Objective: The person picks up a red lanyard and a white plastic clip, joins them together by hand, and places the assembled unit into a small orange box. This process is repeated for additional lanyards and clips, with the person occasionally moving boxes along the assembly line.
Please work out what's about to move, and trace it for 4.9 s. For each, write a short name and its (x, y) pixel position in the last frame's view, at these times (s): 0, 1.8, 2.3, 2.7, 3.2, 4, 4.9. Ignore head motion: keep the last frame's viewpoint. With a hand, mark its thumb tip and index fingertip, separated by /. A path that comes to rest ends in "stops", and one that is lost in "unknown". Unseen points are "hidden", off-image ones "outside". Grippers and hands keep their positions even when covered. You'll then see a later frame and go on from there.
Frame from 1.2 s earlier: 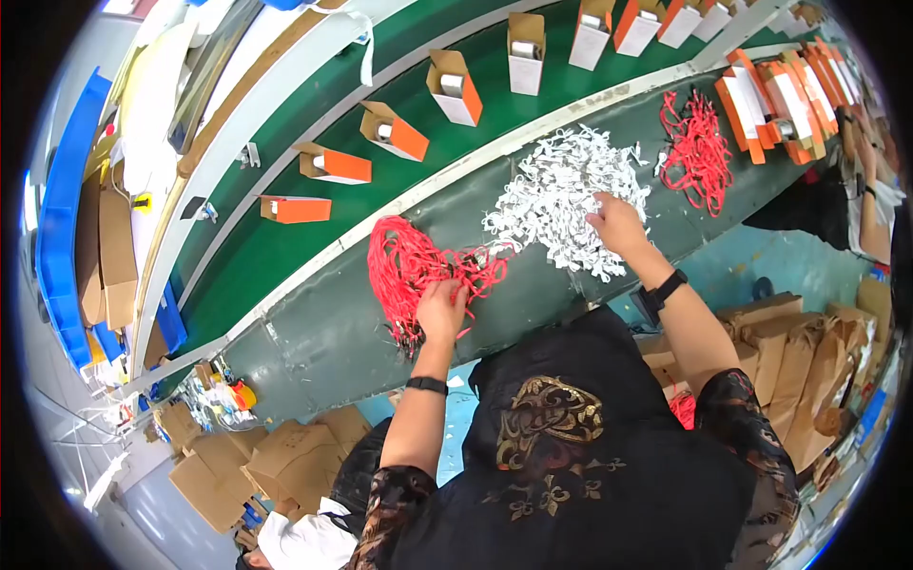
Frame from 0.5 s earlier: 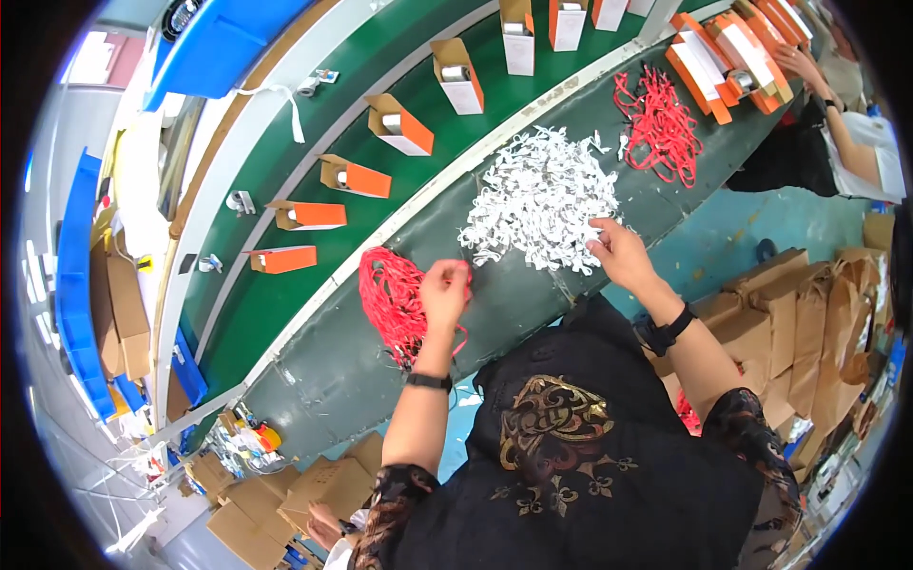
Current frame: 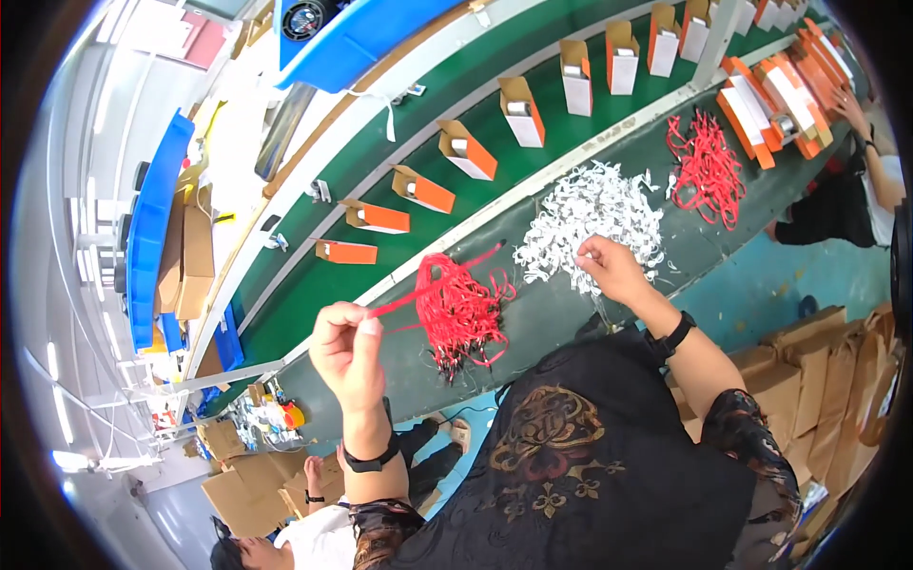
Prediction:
red lanyard: (414, 296) (459, 329) (505, 307) (504, 319) (503, 324) (429, 318) (326, 276)
white plastic clip: hidden (498, 372) (487, 339) (471, 324) (500, 291) (417, 307) (325, 270)
left hand: (368, 320)/(363, 319) (395, 281)/(399, 277) (503, 336)/(511, 279) (548, 335)/(486, 265) (504, 345)/(494, 345) (442, 332)/(441, 330) (329, 270)/(325, 266)
right hand: (580, 260)/(582, 258) (521, 356)/(516, 351) (520, 334)/(519, 322) (506, 314)/(507, 300) (522, 293)/(506, 282) (449, 321)/(434, 318) (440, 296)/(429, 279)

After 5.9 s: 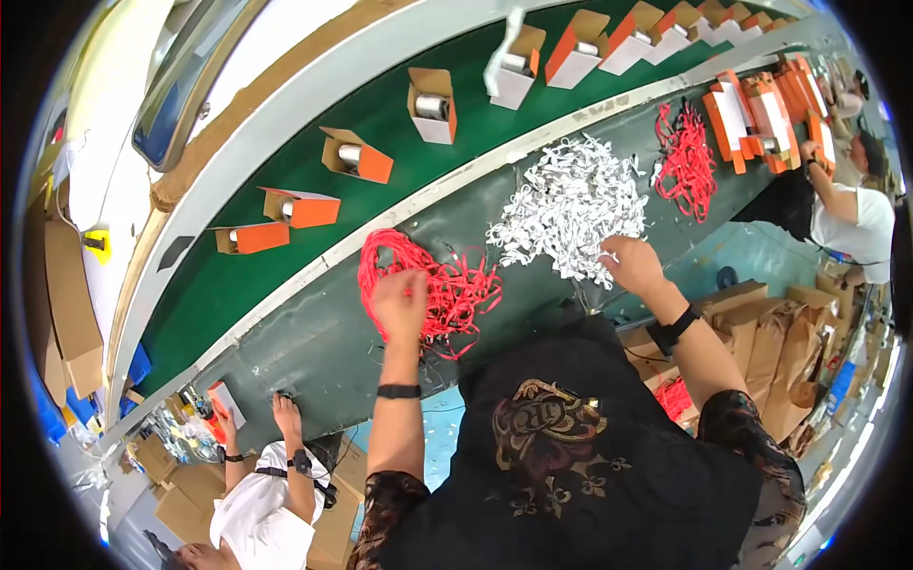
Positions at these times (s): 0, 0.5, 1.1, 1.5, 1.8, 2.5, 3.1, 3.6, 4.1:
red lanyard: hidden hidden (420, 454) (476, 429) (480, 424) (549, 330) (464, 332) (448, 386) hidden
white plastic clip: hidden hidden hidden (546, 235) (471, 373) (530, 383) (478, 291) (453, 402) hidden
left hand: (416, 275)/(411, 272) (459, 279)/(452, 279) (380, 523)/(373, 534) (480, 450)/(476, 448) (495, 489)/(484, 491) (540, 322)/(545, 289) (465, 355)/(443, 317) (418, 370)/(415, 370) (377, 349)/(360, 348)
right hand: (604, 258)/(605, 249) (617, 271)/(618, 262) (586, 203)/(584, 194) (565, 239)/(558, 228) (512, 396)/(486, 365) (558, 387)/(564, 368) (506, 299)/(505, 292) (453, 380)/(455, 379) (379, 337)/(377, 334)

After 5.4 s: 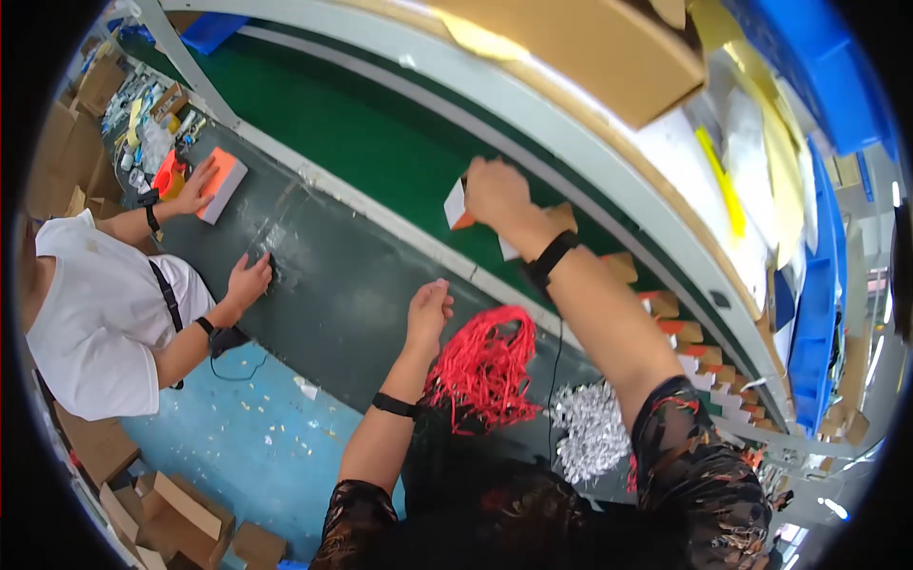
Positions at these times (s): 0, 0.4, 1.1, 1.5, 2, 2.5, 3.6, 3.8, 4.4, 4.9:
red lanyard: hidden hidden hidden (590, 484) (623, 502) (610, 484) (584, 484) (608, 485) (588, 451) (514, 392)
white plastic clip: hidden hidden hidden hidden hidden hidden (591, 521) (642, 471) (594, 444) (507, 393)
left hand: (438, 282)/(447, 286) (479, 348)/(477, 339) (517, 383)/(529, 379) (598, 482)/(619, 462) (618, 500)/(651, 496) (604, 479)/(625, 476) (571, 444)/(581, 434) (592, 475)/(605, 466) (572, 460)/(571, 454) (502, 387)/(519, 374)
right hand: (473, 193)/(477, 181) (572, 360)/(578, 349) (579, 483)/(583, 477) (586, 445)/(592, 438) (571, 421)/(577, 414) (582, 425)/(584, 419) (598, 521)/(594, 515) (636, 485)/(638, 480) (608, 449)/(607, 448) (520, 396)/(516, 391)

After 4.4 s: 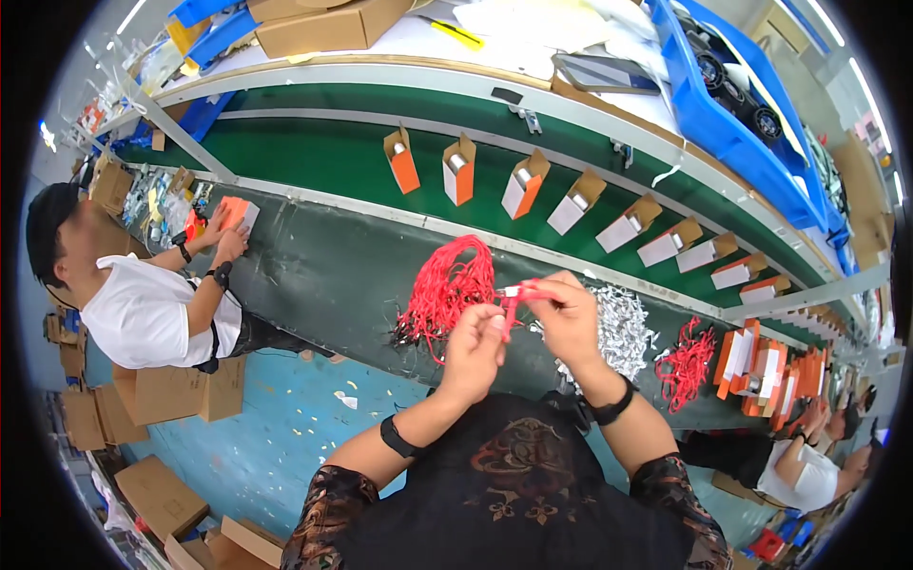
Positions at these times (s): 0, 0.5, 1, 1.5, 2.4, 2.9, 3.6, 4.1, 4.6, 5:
red lanyard: (514, 306) (427, 262) (373, 167) hidden hidden hidden hidden hidden hidden hidden
white plastic clip: (511, 292) (422, 264) (368, 163) hidden hidden hidden hidden hidden hidden hidden
red lanyard: hidden hidden hidden hidden hidden hidden (475, 288) (494, 352) (454, 277) (526, 333)
white plastic clip: hidden hidden hidden hidden hidden hidden hidden (599, 320) (482, 381) (563, 349)
left hand: (503, 322)/(502, 318) (411, 255)/(428, 248) (366, 165)/(366, 161) (376, 150)/(369, 147) (413, 214)/(412, 214) (448, 311)/(447, 301) (332, 283)/(346, 270) (352, 357)/(363, 325) (345, 204)/(373, 197) (469, 298)/(472, 283)
right hand: (529, 296)/(530, 297) (434, 266)/(432, 264) (436, 246)/(439, 223) (527, 359)/(530, 348) (540, 376)/(544, 369) (555, 409)/(560, 401) (581, 344)/(582, 339) (592, 328)/(592, 320) (499, 373)/(487, 369) (590, 356)/(583, 351)

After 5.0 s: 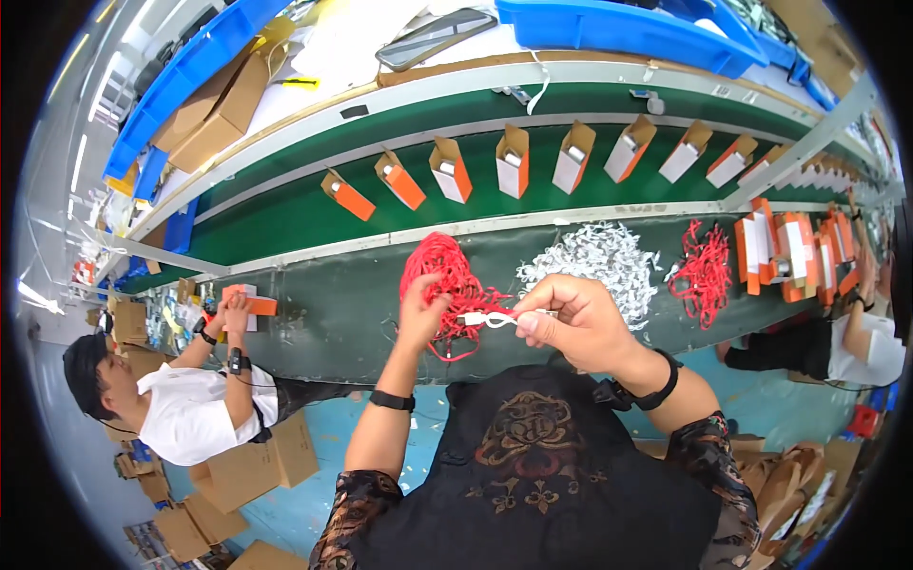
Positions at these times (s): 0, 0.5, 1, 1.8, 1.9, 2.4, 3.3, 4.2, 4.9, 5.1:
red lanyard: (485, 309) (557, 268) (530, 298) (496, 339) (508, 305) (447, 320) (279, 210) hidden hidden hidden
white plastic clip: (492, 319) (557, 180) (526, 255) (489, 311) (488, 274) (436, 300) (290, 208) hidden hidden hidden
left hand: (439, 293)/(437, 278) (519, 308)/(545, 326) (500, 326)/(495, 325) (485, 294)/(489, 302) (490, 302)/(502, 314) (440, 305)/(439, 303) (284, 208)/(283, 209) (303, 214)/(299, 217) (303, 226)/(302, 221) (371, 304)/(369, 299)
right hand: (523, 317)/(517, 314) (597, 201)/(588, 194) (557, 266)/(548, 255) (495, 336)/(502, 328) (500, 290)/(505, 285) (456, 290)/(456, 289) (455, 287)/(440, 277) (516, 303)/(511, 295) (500, 303)/(507, 300) (490, 294)/(497, 296)

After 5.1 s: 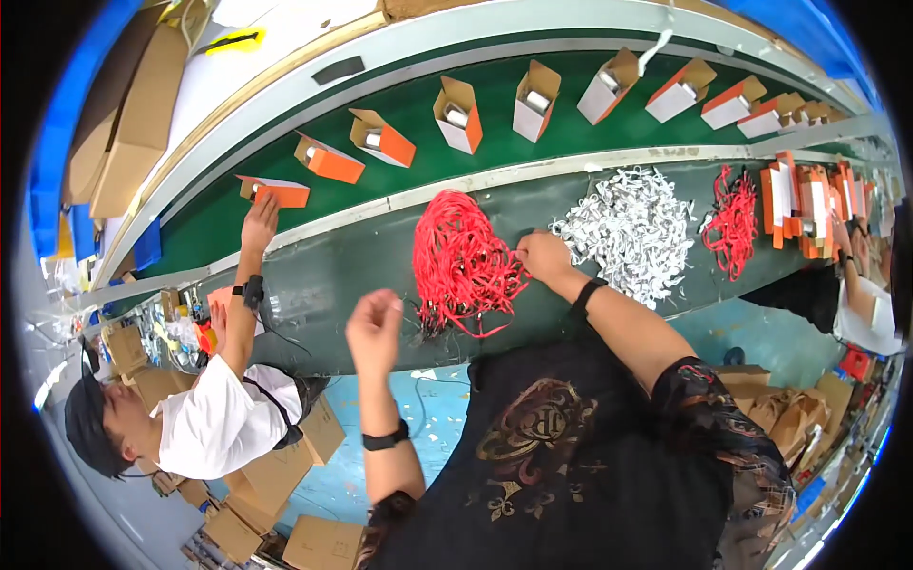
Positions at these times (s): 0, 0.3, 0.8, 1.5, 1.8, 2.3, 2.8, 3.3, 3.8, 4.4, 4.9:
red lanyard: (516, 258) (489, 308) (531, 304) (596, 297) (619, 294) (520, 331) (547, 321) (573, 327) (612, 343) (585, 312) (492, 298)
white plastic clip: hidden hidden hidden hidden hidden hidden (645, 271) (634, 283) (613, 306) (559, 301) (466, 268)
left hand: (392, 300)/(386, 292) (433, 323)/(422, 304) (451, 384)/(496, 264) (566, 317)/(588, 273) (568, 325)/(568, 321) (510, 337)/(499, 332) (520, 333)/(516, 319) (566, 334)/(566, 322) (596, 322)/(609, 317) (585, 340)/(578, 335) (483, 298)/(491, 282)
right hand: (518, 255)/(525, 256) (503, 293)/(507, 298) (506, 364)/(504, 349) (581, 329)/(553, 316) (651, 243)/(638, 240) (613, 278)/(613, 266) (647, 265)/(645, 260) (586, 326)/(575, 316) (629, 323)/(636, 320) (586, 325)/(590, 321) (496, 293)/(487, 282)

